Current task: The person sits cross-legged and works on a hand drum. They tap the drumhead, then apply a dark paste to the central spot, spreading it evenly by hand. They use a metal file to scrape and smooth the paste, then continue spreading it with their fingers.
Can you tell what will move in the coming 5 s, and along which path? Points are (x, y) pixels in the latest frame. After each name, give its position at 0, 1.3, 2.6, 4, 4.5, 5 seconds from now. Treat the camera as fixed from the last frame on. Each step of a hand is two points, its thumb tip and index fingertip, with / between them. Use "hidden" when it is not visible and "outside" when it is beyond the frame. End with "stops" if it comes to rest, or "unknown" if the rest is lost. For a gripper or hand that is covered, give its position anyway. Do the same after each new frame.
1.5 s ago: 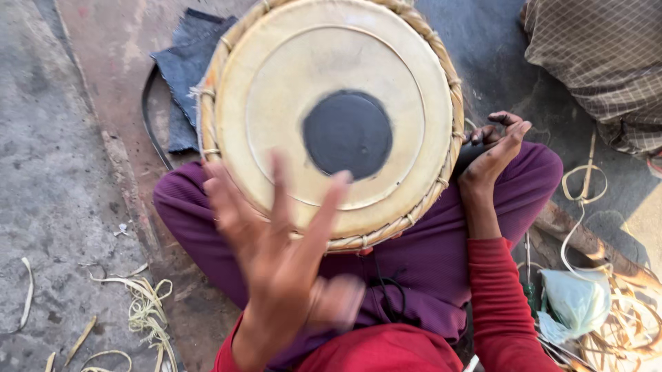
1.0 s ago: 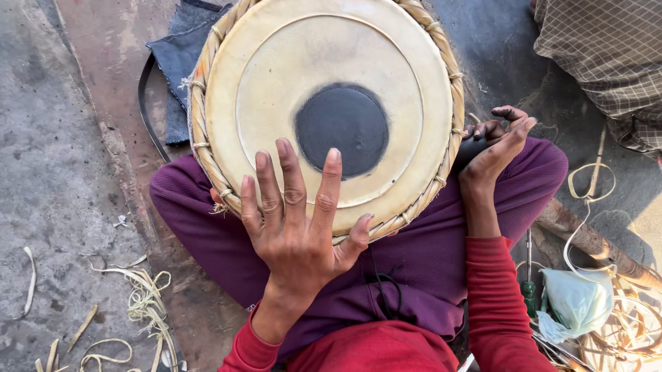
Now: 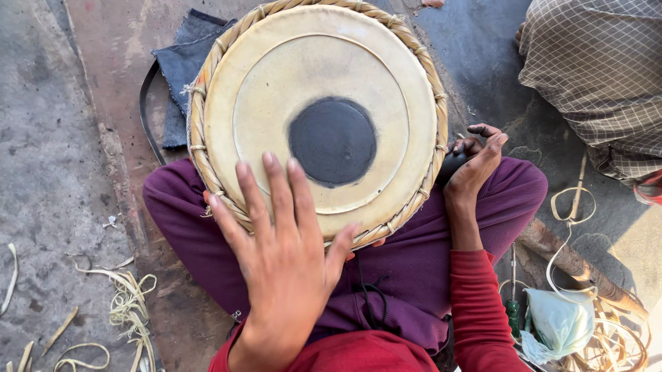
large metal-bodied tabla drum: (318, 124) (312, 125) (290, 118) (276, 103) (272, 123) (260, 114)
smooth black polishing stone: (452, 166) (450, 164) (271, 148) (356, 38) (464, 156) (402, 227)
left hand: (351, 229)/(289, 174) (346, 145)/(308, 82) (283, 225)/(275, 191) (182, 166)/(197, 114) (219, 221)/(220, 180) (234, 228)/(215, 180)
right hand: (507, 139)/(475, 130) (501, 139)/(469, 130) (278, 159)/(282, 109) (312, 41)/(337, 43) (513, 133)/(483, 139) (399, 220)/(403, 214)

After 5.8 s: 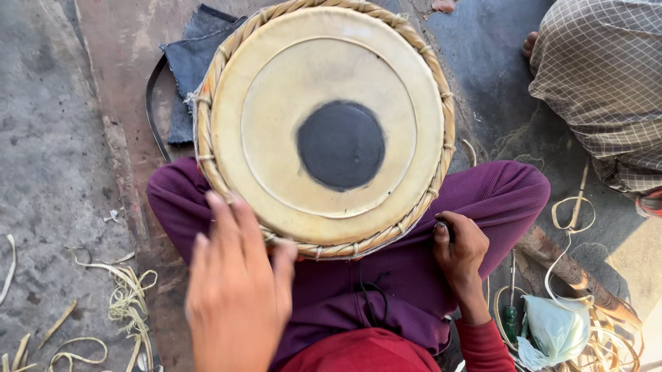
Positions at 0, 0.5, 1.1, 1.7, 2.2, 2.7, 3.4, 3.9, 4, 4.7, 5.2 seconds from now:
large metal-bodied tabla drum: (324, 128) (321, 133) (321, 134) (322, 134) (322, 133) (323, 138) (311, 132) (307, 129) (307, 129) (316, 115) (341, 105)
smooth black polishing stone: (445, 227) (445, 234) (444, 234) (448, 231) (447, 234) (450, 232) (452, 167) (445, 160) (436, 146) (321, 182) (411, 118)
left hand: (285, 246)/(244, 201) (370, 261)/(337, 195) (398, 203)/(349, 123) (361, 222)/(319, 158) (372, 240)/(333, 178) (312, 229)/(317, 215) (382, 221)/(383, 145) (356, 318)/(375, 250) outside/(364, 357) (306, 204)/(293, 180) (354, 176)/(342, 141)
right hand: (440, 221)/(442, 213) (442, 226)/(444, 219) (440, 226)/(443, 219) (442, 222)/(445, 215) (442, 225)/(445, 217) (448, 223)/(448, 217) (586, 175)/(494, 130) (536, 148)/(484, 119) (514, 129)/(465, 97) (318, 168)/(335, 93) (400, 136)/(421, 84)

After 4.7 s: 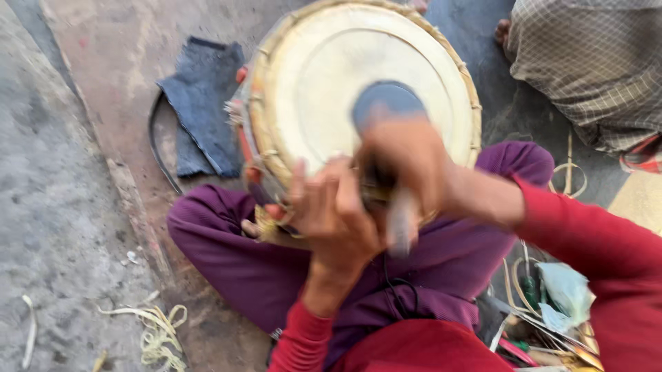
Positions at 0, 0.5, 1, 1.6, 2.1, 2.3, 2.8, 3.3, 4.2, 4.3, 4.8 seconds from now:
large metal-bodied tabla drum: (357, 119) (381, 107) (382, 100) (385, 96) (385, 108) (384, 119) (367, 129) (362, 125) (351, 122) (353, 122) (370, 130)
smooth black polishing stone: (379, 176) (441, 109) (438, 74) (411, 105) (417, 39) (442, 37) (473, 94) (504, 152) (302, 42) (278, 29) (322, 53)
left hand: (361, 199)/(352, 178) (402, 166)/(400, 136) (383, 162)/(379, 124) (387, 156)/(369, 117) (411, 177)/(350, 151) (401, 199)/(349, 183) (362, 227)/(311, 199) (446, 197)/(409, 166) (310, 38)/(307, 34) (284, 44)/(278, 44) (315, 57)/(311, 52)
right hand: (382, 163)/(374, 97) (439, 126)/(441, 79) (427, 89)/(432, 53) (412, 118)/(418, 83) (406, 59)/(420, 39) (445, 36)/(446, 33) (501, 117)/(469, 117) (609, 127)/(526, 118) (493, 118)/(485, 84) (490, 101)/(501, 53) (515, 289)/(445, 235)

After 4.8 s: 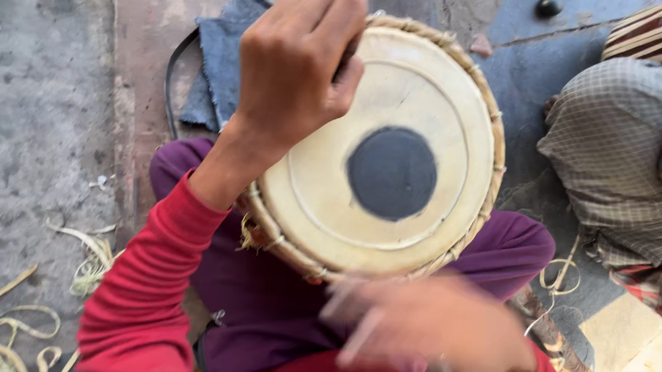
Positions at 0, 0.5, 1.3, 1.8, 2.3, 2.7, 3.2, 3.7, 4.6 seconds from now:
large metal-bodied tabla drum: (372, 153) (368, 157) (460, 89) outside outside outside outside outside outside
smooth black polishing stone: (345, 57) (259, 269) (323, 148) outside outside hidden hidden hidden (327, 57)
left hand: (338, 57)/(334, 51) (308, 272)/(221, 200) (358, 174)/(328, 95) outside outside outside (348, 26)/outside (354, 134)/(355, 127) (364, 48)/outside
right hand: outside/(397, 292) (484, 205)/(458, 180) (502, 185)/(485, 165) outside unknown

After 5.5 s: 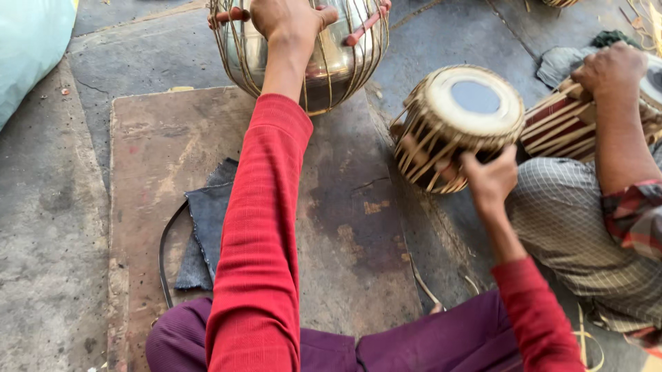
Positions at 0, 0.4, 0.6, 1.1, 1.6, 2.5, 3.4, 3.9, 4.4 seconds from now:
large metal-bodied tabla drum: (302, 39) (316, 57) (318, 73) (318, 73) hidden hidden hidden hidden hidden
small wooden tabla drum: (460, 126) (465, 216) (465, 240) (416, 267) (340, 292) (343, 290) (345, 298) (345, 281) (354, 311)
smooth black polishing stone: hidden hidden hidden (322, 297) (264, 358) (283, 371) outside outside outside
left hand: (338, 10)/outside (341, 34)/(315, 24) (357, 124)/(331, 88) (354, 297)/(337, 249) (296, 352)/(267, 326) (310, 363)/(279, 336) outside/(267, 352) outside outside
right hand: (466, 149)/(501, 139) (464, 238)/(499, 239) (466, 273)/(502, 283) (427, 328)/(460, 312) (379, 352)/(404, 328) outside/(394, 334) outside/(444, 346) outside outside/(296, 339)

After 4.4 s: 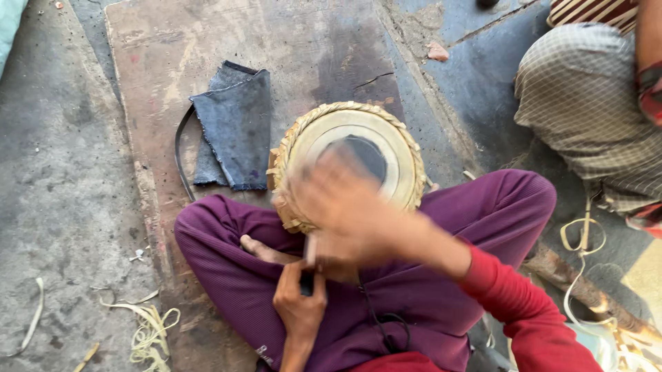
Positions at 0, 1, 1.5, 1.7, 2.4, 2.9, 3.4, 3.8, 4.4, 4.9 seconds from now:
small wooden tabla drum: (349, 170) (347, 158) (337, 144) (346, 150) (347, 163) (339, 162) (343, 159) (343, 153) (341, 149) (344, 160)
smooth black polishing stone: (306, 281) hidden hidden hidden hidden (376, 115) hidden hidden hidden hidden
left hand: (314, 267)/(306, 262) (349, 91)/(351, 88) (338, 63)/(341, 63) (334, 47)/(339, 52) (329, 50)/(333, 53) (374, 114)/(381, 104) (358, 65)/(361, 55) (360, 59)/(359, 52) (354, 59)/(357, 55) (347, 74)/(357, 66)
right hand: (322, 250)/(297, 193) (415, 160)/(418, 130) (405, 137)/(405, 111) (407, 135)/(408, 106) (410, 165)/(414, 135) (409, 177)/(411, 149) (410, 149)/(410, 121) (410, 142)/(411, 120) (409, 143)/(406, 125) (412, 146)/(405, 129)

